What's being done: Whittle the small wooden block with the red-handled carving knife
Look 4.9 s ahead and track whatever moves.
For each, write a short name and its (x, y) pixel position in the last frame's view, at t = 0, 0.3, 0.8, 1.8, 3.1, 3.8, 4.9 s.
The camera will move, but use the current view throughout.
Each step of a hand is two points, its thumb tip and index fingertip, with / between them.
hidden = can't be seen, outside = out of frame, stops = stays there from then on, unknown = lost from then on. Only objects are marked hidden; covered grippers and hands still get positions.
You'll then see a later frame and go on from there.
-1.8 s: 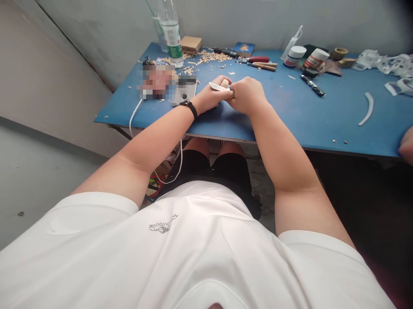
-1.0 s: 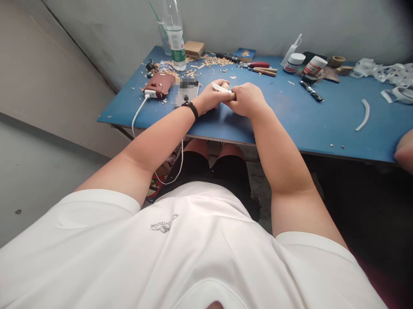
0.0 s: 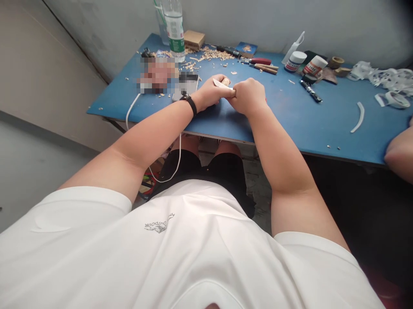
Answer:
small wooden block: (225, 82) (222, 80) (225, 82) (222, 81) (224, 81) (221, 81) (222, 73)
red-handled carving knife: (234, 91) (236, 88) (233, 90) (235, 89) (235, 92) (234, 89) (240, 78)
left hand: (233, 94)/(230, 88) (241, 86)/(223, 85) (234, 93)/(231, 87) (239, 90)/(225, 85) (235, 94)/(230, 83) (235, 90)/(223, 81) (223, 85)/(222, 67)
right hand: (224, 95)/(228, 98) (222, 89)/(230, 92) (226, 95)/(229, 98) (231, 92)/(233, 96) (226, 96)/(229, 100) (224, 91)/(231, 97) (220, 84)/(228, 87)

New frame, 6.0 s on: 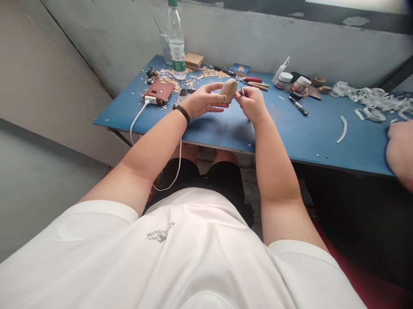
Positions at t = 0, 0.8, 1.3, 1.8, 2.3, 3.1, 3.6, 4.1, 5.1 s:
small wooden block: (228, 90) (225, 93) (221, 89) (222, 85) (223, 90) (224, 90) (221, 97) stops
red-handled carving knife: (242, 92) (249, 91) (244, 92) (237, 95) (231, 98) (234, 96) (227, 105) stops
left hand: (227, 96)/(229, 91) (223, 76)/(228, 97) (225, 81)/(227, 94) (227, 93)/(221, 93) (223, 100)/(213, 99) (222, 93)/(224, 81) (226, 108)/(229, 97) (223, 108)/(225, 100) (225, 112)/(224, 98)
right hand: (226, 88)/(240, 100) (231, 83)/(241, 97) (222, 91)/(225, 86) (218, 93)/(223, 92) (218, 99)/(221, 84) (214, 98)/(225, 103) (217, 110)/(223, 112) (219, 107)/(223, 109) (220, 110)/(224, 113)

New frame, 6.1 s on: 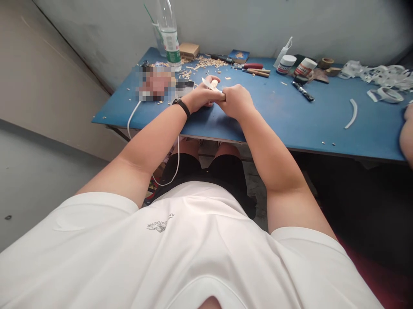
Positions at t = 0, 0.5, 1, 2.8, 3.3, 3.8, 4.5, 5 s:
red-handled carving knife: (223, 94) (228, 88) (227, 89) (227, 96) stops
left hand: (222, 99)/(220, 86) (220, 92)/(212, 70) unknown
right hand: (214, 100)/(218, 102) (217, 93)/(220, 94) (219, 92)/(221, 95) (218, 100)/(223, 103) (217, 100)/(223, 103) (217, 97)/(221, 101) (219, 102)/(222, 104) (216, 101)/(224, 102)

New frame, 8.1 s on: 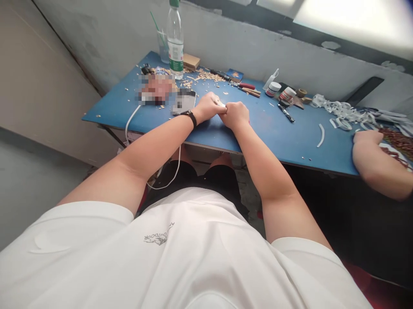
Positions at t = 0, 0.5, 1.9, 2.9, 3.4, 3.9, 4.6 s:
left hand: (223, 113)/(216, 100) (223, 115)/(222, 107) (229, 110)/(217, 102) (226, 113)/(217, 105) (226, 116)/(218, 107) (228, 113)/(218, 105) (228, 112)/(217, 98)

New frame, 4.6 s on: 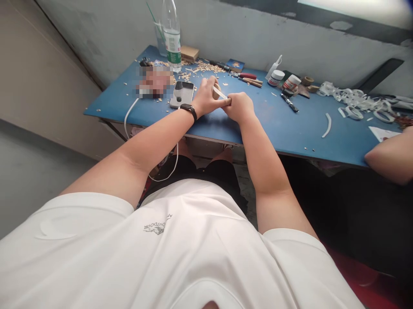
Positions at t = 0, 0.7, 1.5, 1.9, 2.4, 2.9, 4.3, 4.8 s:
left hand: (228, 105)/(216, 90) (226, 99)/(215, 93) (224, 105)/(218, 100) (225, 105)/(218, 98) (226, 102)/(216, 97) (225, 104)/(217, 91) (223, 102)/(219, 99) (224, 103)/(219, 97)

